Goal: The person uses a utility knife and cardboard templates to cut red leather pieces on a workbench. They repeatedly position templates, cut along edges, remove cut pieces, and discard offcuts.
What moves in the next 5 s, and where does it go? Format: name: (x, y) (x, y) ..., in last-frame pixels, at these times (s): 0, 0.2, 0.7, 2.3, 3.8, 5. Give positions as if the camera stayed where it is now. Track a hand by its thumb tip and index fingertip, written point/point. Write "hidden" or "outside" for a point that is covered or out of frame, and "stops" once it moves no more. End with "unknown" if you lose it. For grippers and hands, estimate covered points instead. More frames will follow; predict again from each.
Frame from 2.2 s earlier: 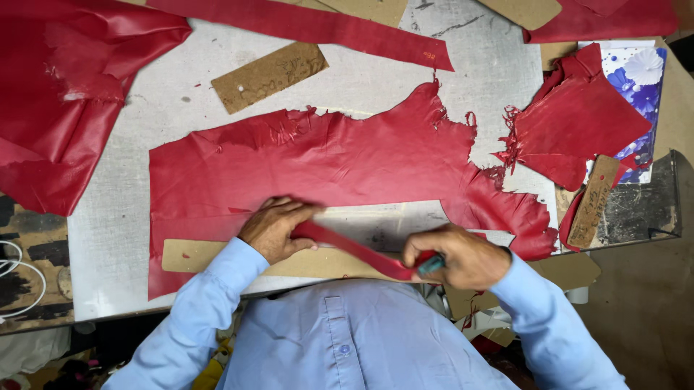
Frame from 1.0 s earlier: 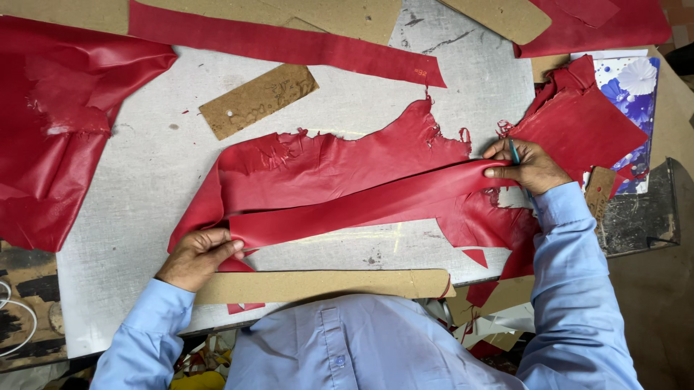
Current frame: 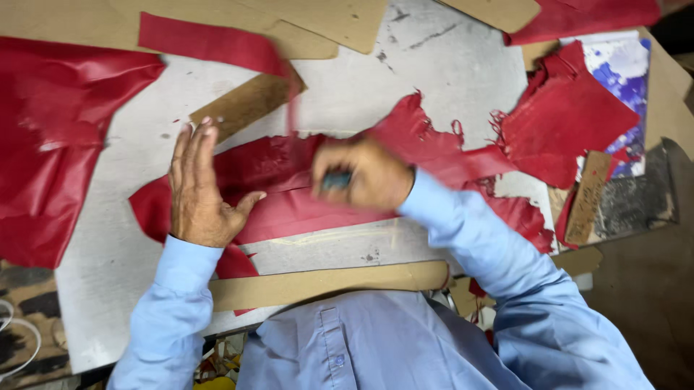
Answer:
teal utility knife: (336, 180) (435, 325) (507, 128) hidden (451, 272) (604, 304)
long red leather strip: (266, 56) (327, 287) (383, 174) hidden hidden hidden
ragged red leather hide: (309, 173) (309, 173) (309, 173) (309, 173) (422, 178) (383, 178)
long straight cardboard template: (309, 284) (309, 284) (309, 284) (309, 284) (344, 274) hidden
left hand: (252, 200)/(216, 146) (259, 254)/(275, 235) (268, 206)/(266, 196) (309, 227)/(289, 202) (280, 238)/(263, 240) (230, 238)/(205, 231)
right hand: (343, 183)/(340, 178) (414, 337)/(406, 329) (483, 147)/(493, 137) unknown

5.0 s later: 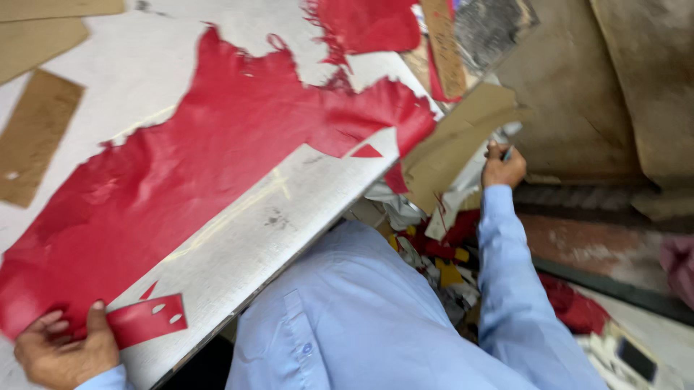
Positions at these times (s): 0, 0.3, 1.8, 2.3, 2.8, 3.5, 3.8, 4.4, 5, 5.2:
teal utility knife: (506, 154) (351, 126) (308, 85) stops
ragged red leather hide: (201, 168) (171, 185) (131, 217) (166, 185) (169, 198) (159, 193) (157, 186) (148, 182) (91, 218) (91, 218)
left hand: (107, 308)/(68, 320) (70, 319)/(3, 346) (37, 344)/(20, 359) (27, 353)/(18, 373) (223, 278)/(166, 231) (318, 203)/(301, 125) (317, 205)/(304, 126) (312, 217)/(320, 144) (197, 258)/(166, 229) (191, 265)/(163, 246)
right hand: (492, 140)/(491, 149) (329, 128)/(339, 111) (66, 267)/(7, 215) (61, 364)/(8, 307) (218, 200)/(231, 126) (338, 139)/(351, 82) (345, 130)/(342, 88) (364, 73)/(349, 67) outside outside

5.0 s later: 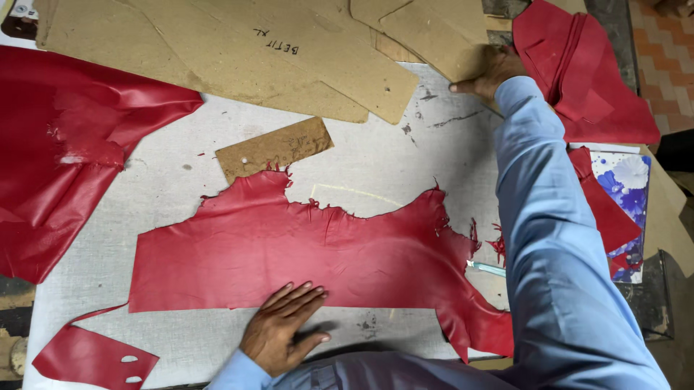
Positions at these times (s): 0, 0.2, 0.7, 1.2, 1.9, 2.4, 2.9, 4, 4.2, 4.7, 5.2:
curved cardboard template marked BETIT: (380, 13) (380, 13) (368, 82) (418, 154) (418, 154) (418, 213) (389, 283) (228, 362) (233, 344) (278, 301) (298, 287)
plain cardboard strip template: (450, 49) (445, 52) (467, 120) (450, 114) (438, 82) (461, 166) stops
left hand: (327, 336)/(322, 294) (314, 335)/(307, 303) (314, 334)/(305, 307) (314, 338)/(305, 313) (314, 342)/(306, 318) (321, 337)/(313, 316) (311, 327)/(299, 293) (197, 294)/(191, 271) (188, 287)/(176, 264) (180, 278)/(179, 260) (180, 283)/(183, 265)
right hand: (449, 92)/(493, 43) (459, 98)/(498, 47) (493, 140)/(513, 111) (520, 135)/(523, 141) (452, 163)/(467, 135) (448, 171)/(467, 134) (520, 183)/(540, 165) (429, 244)/(433, 241) (410, 275)/(417, 253) (415, 268)/(417, 257) (418, 270)/(420, 261)

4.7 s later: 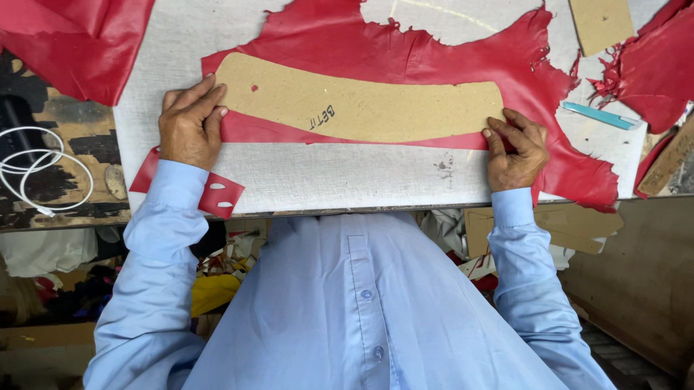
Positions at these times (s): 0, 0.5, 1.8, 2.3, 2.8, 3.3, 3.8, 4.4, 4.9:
teal utility knife: (600, 116) (600, 116) (604, 91) (291, 70) (344, 92) (397, 112) (449, 133) (477, 145) (473, 147)
curved cardboard template marked BETIT: (360, 109) (376, 108) (353, 112) (173, 179) outside (58, 155) (106, 183) (262, 142) (252, 143)
left hand: (225, 109)/(223, 86) (225, 115)/(227, 94) (305, 131)/(266, 90) (292, 151)/(246, 109) (287, 150)/(244, 111) (291, 149)/(247, 110) (242, 126)/(190, 78) (208, 115)/(210, 91) (209, 114)/(207, 90)
right hand: (485, 134)/(493, 119) (488, 137)/(494, 125) (582, 89)/(588, 85) (332, 71)/(310, 58) (208, 102)/(190, 105) (261, 34)/(239, 35) (445, 124)/(458, 105) (466, 139)/(485, 118) (466, 135)/(480, 117)

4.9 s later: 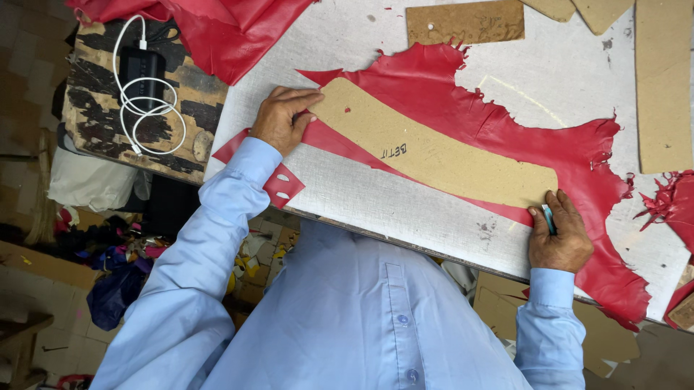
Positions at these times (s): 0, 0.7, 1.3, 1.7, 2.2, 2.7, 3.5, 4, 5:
teal utility knife: (549, 220) (551, 215) (555, 215) (558, 217) (462, 137) (393, 102) (528, 162) (531, 171) (536, 190)
curved cardboard template marked BETIT: (432, 156) (433, 156) (439, 158) (441, 157) (434, 156) (430, 147) (415, 148) (401, 150) (392, 137)
triangular red leather offcut: (319, 76) (319, 76) (319, 76) (309, 36) (286, 24) stops
left hand: (312, 117)/(320, 97) (319, 119)/(327, 97) (322, 121)/(330, 98) (300, 74)/(290, 24) (380, 150)/(347, 97) (380, 149)/(337, 86) (383, 160)/(327, 87) (369, 159)/(316, 87) (512, 180)/(522, 163)
right hand: (531, 208)/(550, 196) (547, 206)/(558, 192) (556, 210)/(562, 197) (557, 217)/(562, 197) (462, 147)/(464, 130) (347, 79)/(343, 68) (484, 154)/(474, 143) (589, 180)/(578, 162) (538, 185)/(538, 166)

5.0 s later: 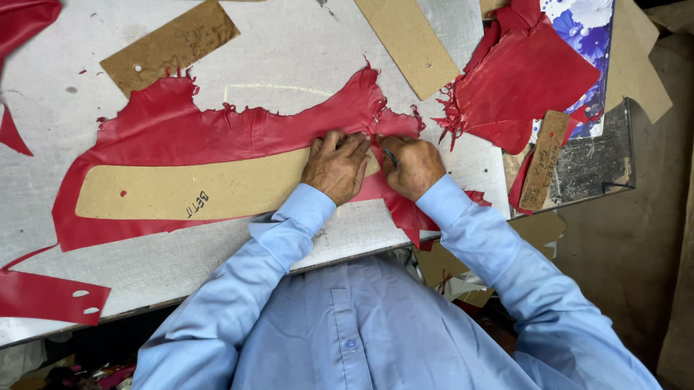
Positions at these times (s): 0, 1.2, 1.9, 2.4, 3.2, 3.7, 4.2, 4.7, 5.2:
teal utility knife: (389, 157) (232, 245) hidden hidden (334, 214) (372, 184) (410, 153) (392, 163) (404, 159)
curved cardboard template marked BETIT: (230, 187) (271, 207) (256, 205) (255, 205) (268, 194) (239, 211) (224, 207) (44, 171) (18, 192)
curved red leather panel: hidden hidden hidden hidden hidden hidden hidden (271, 182) (365, 211)
left hand: (366, 159)/(366, 139) (86, 231)/(92, 215) (136, 216)/(185, 192) (137, 211)/(196, 192) (249, 177)/(284, 183) (213, 196)/(256, 196) (204, 228)/(215, 172) (105, 183)/(79, 154) (204, 246)/(203, 225)
right hand: (388, 152)/(379, 136) (243, 251)/(223, 240) (113, 246)/(92, 241) (181, 252)/(152, 237) (295, 232)/(272, 220) (396, 205)/(373, 193) (414, 165)/(408, 151) (371, 175)/(390, 174) (513, 156)/(501, 155)

